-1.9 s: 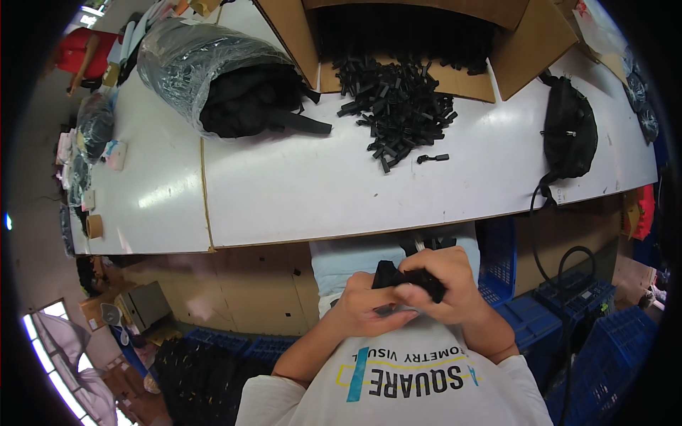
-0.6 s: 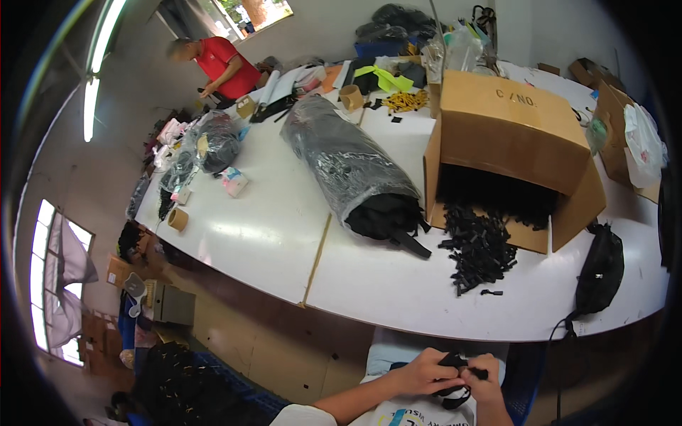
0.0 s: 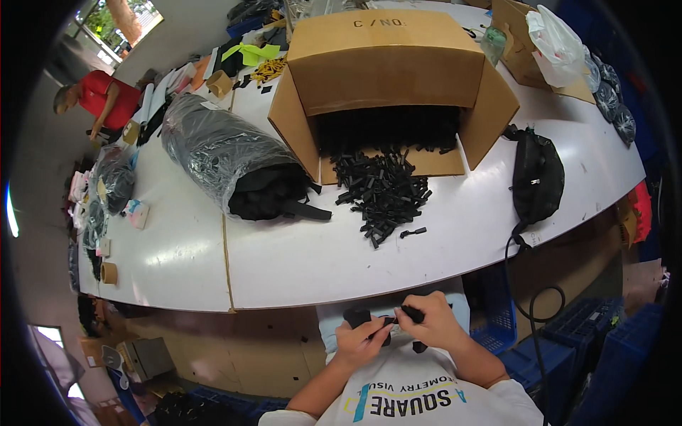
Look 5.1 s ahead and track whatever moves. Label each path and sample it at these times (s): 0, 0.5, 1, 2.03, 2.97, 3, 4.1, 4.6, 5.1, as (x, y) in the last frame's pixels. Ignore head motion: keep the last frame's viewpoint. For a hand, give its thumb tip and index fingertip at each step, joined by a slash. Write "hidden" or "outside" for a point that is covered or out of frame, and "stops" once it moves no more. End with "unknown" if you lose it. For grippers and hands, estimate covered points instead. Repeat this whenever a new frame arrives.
bundle of black zipper tapes: (359, 318) (344, 309) (344, 304) (376, 322) (375, 324) (375, 324) (347, 324) (352, 333) (349, 342)
bundle of black zippers with sliders: (413, 317) (456, 258) (445, 249) (431, 326) (432, 324) (432, 324) (410, 329) (419, 324) (419, 325)
black zipper slider with pull tab: (412, 231) (411, 236) (410, 240) (406, 327) (406, 323) (406, 323) (393, 329) (396, 343) (396, 344)
left hand: (391, 324)/(386, 321) (374, 319)/(366, 320) (369, 314)/(364, 317) (401, 330)/(405, 322) (397, 335)/(401, 327) (397, 334)/(401, 327) (387, 335)/(384, 326) (391, 344)/(392, 336) (387, 342)/(389, 339)
right hand: (397, 315)/(405, 315) (412, 244)/(411, 232) (427, 244)/(429, 239) (417, 329)/(412, 323) (414, 334)/(410, 327) (413, 334)/(409, 326) (395, 336)/(395, 330) (403, 350)/(400, 342) (406, 352)/(401, 340)

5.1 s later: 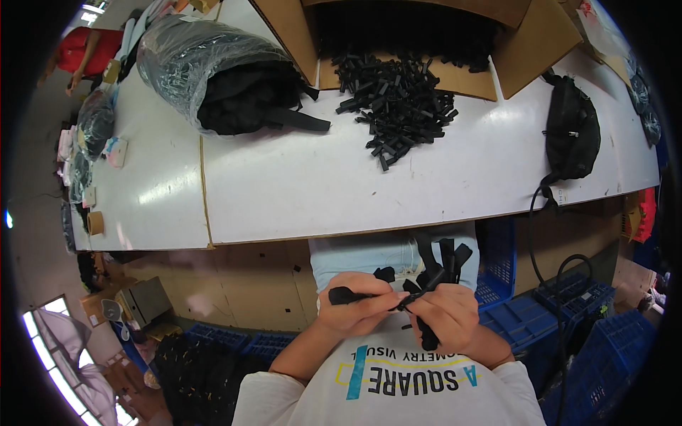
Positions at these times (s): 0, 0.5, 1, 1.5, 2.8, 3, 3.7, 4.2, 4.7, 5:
bundle of black zipper tapes: (346, 295) (351, 297) (348, 293) (366, 289) (369, 273) (373, 278) (380, 280) (388, 285) (340, 277) (387, 274)
bundle of black zippers with sliders: (437, 281) (439, 281) (436, 282) (431, 283) (432, 287) (434, 284) (443, 272) (426, 281) (477, 254) (441, 276)
left hand: (393, 297)/(397, 297) (397, 298)/(401, 293) (399, 304)/(402, 295) (394, 305)/(402, 299) (403, 307)/(406, 290) (402, 306)/(416, 291) (408, 310)/(412, 296) (409, 325)/(408, 316) (353, 294)/(362, 284) (416, 330)/(404, 296)
right hand: (416, 313)/(413, 299) (416, 311)/(414, 296) (415, 307)/(414, 304) (402, 320)/(413, 299) (412, 305)/(418, 297) (416, 309)/(422, 305) (457, 281)/(451, 285) (399, 288)/(405, 280) (538, 285)/(524, 273) (420, 314)/(432, 311)

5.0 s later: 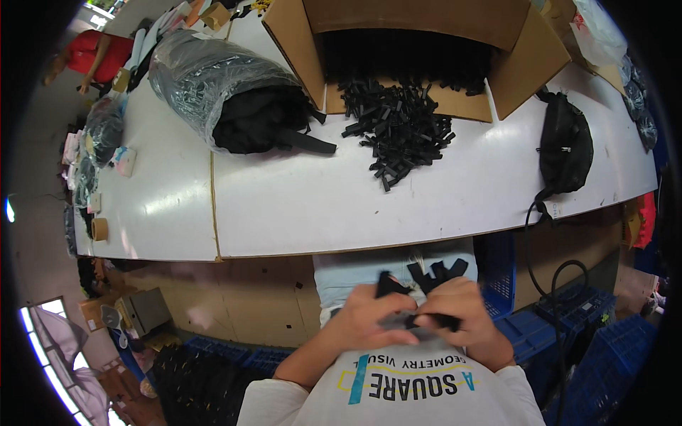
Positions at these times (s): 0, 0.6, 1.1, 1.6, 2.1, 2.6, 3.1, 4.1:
bundle of black zipper tapes: (389, 286) (374, 280) (339, 282) (319, 278) (336, 276) (356, 276) (374, 283) (381, 278)
bundle of black zippers with sliders: (439, 288) (433, 289) (436, 195) (434, 160) (469, 215) (444, 274) stops
left hand: (415, 338)/(405, 307) (405, 298)/(397, 289) (358, 283)/(355, 285) (345, 278)/(336, 281) (367, 272)/(363, 269) (394, 280)/(399, 271) (398, 278)/(408, 272) (406, 282)/(412, 271)
right hand: (419, 323)/(430, 320) (408, 281)/(413, 288) (385, 182)/(397, 176) (367, 147)/(369, 137) (452, 206)/(463, 201) (427, 276)/(437, 266) (448, 267)/(437, 265) (429, 274)/(430, 275)

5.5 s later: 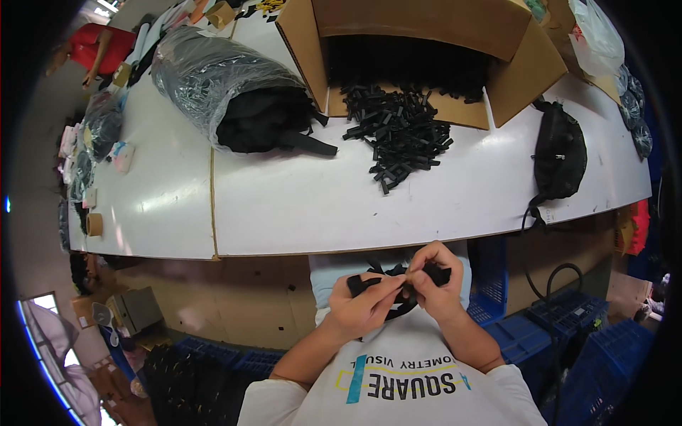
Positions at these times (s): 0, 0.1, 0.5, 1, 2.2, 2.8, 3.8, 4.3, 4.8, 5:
bundle of black zipper tapes: (364, 285) (352, 287) (338, 283) (347, 295) (353, 302) (358, 292) (369, 289) stops
bundle of black zippers with sliders: (430, 277) (422, 275) (419, 287) (423, 285) (423, 287) (417, 296) (419, 294) (417, 296) (421, 293) (424, 293)
black zipper slider with pull tab: (407, 282) (405, 285) (395, 296) (399, 313) (396, 308) (399, 311) (397, 310) (393, 311) (397, 307) (398, 308)
left hand: (395, 285)/(403, 278) (388, 289)/(396, 283) (380, 293)/(386, 292) (386, 305)/(392, 302) (381, 304)/(390, 300) (392, 308)/(398, 301) (391, 309)/(402, 299) (384, 309)/(397, 301) (387, 309)/(399, 299) (391, 311)/(401, 299)
right hand: (410, 276)/(413, 268) (401, 280)/(398, 266) (397, 298)/(400, 287) (405, 311)/(406, 308) (403, 308)/(404, 302) (393, 316)/(406, 305) stops

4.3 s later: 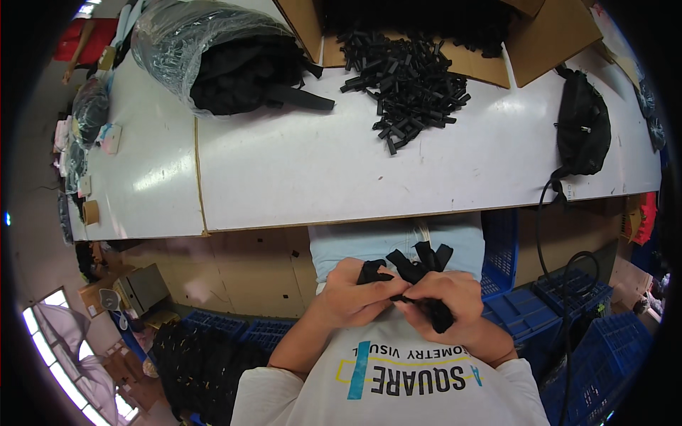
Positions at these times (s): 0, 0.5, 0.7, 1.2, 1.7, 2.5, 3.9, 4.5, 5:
bundle of black zipper tapes: (373, 273) (375, 268) (377, 271) (376, 268) (376, 272) (380, 262) (371, 266) (372, 257) (372, 258)
bundle of black zippers with sliders: (429, 281) (435, 277) (439, 278) (435, 280) (435, 285) (440, 285) (447, 263) (503, 229) hidden
left hand: (390, 292)/(406, 285) (394, 291)/(408, 282) (399, 294)/(410, 283) (398, 292)/(409, 281) (395, 293)/(406, 283) (398, 290)/(404, 280) (398, 270)/(399, 255) (392, 262)/(393, 249) (407, 273)/(412, 256)
right hand: (399, 303)/(411, 292) (402, 297)/(416, 290) (404, 301)/(417, 292) (403, 301)/(417, 291) (401, 301)/(415, 291) (405, 291)/(417, 281) (433, 259)/(430, 262) (503, 233)/(512, 228) (416, 269)/(417, 258)

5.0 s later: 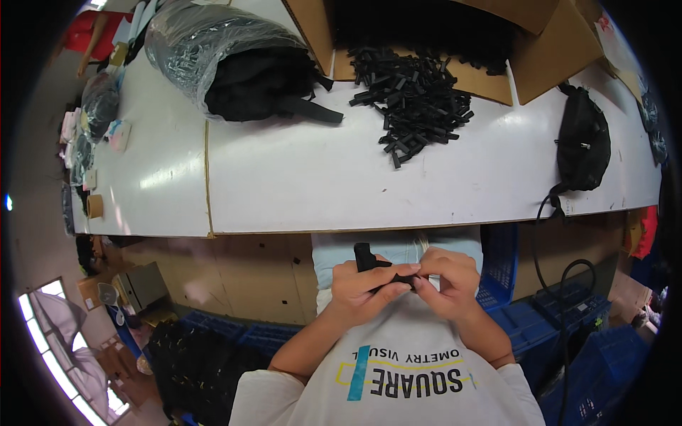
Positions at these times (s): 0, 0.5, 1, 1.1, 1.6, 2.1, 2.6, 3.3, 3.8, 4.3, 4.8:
bundle of black zipper tapes: (373, 266) (382, 270) (376, 271) (377, 272) (367, 273) (369, 285) (376, 291) (357, 296) (358, 300) (359, 303) (347, 304)
black zipper slider with pull tab: hidden hidden (413, 287) (415, 289) (420, 290) (418, 310) (416, 291) hidden hidden hidden hidden
left hand: (405, 281)/(411, 265) (404, 292)/(403, 278) (400, 290)/(407, 278) (399, 292)/(408, 279) (398, 287)/(410, 273) (398, 282)/(416, 270) (397, 288)/(417, 273) (401, 304)/(406, 296) (401, 314)/(399, 311) (396, 312)/(398, 312) (376, 306)/(392, 305)
right hand: (415, 278)/(415, 267) (415, 278)/(413, 271) (415, 293)/(419, 281) (418, 293)/(423, 282) (422, 297)/(428, 285) (423, 303)/(427, 288) (421, 294)/(424, 285) (422, 311)/(423, 304) (416, 323)/(422, 311) (414, 324)/(418, 308) (401, 315)/(397, 304)

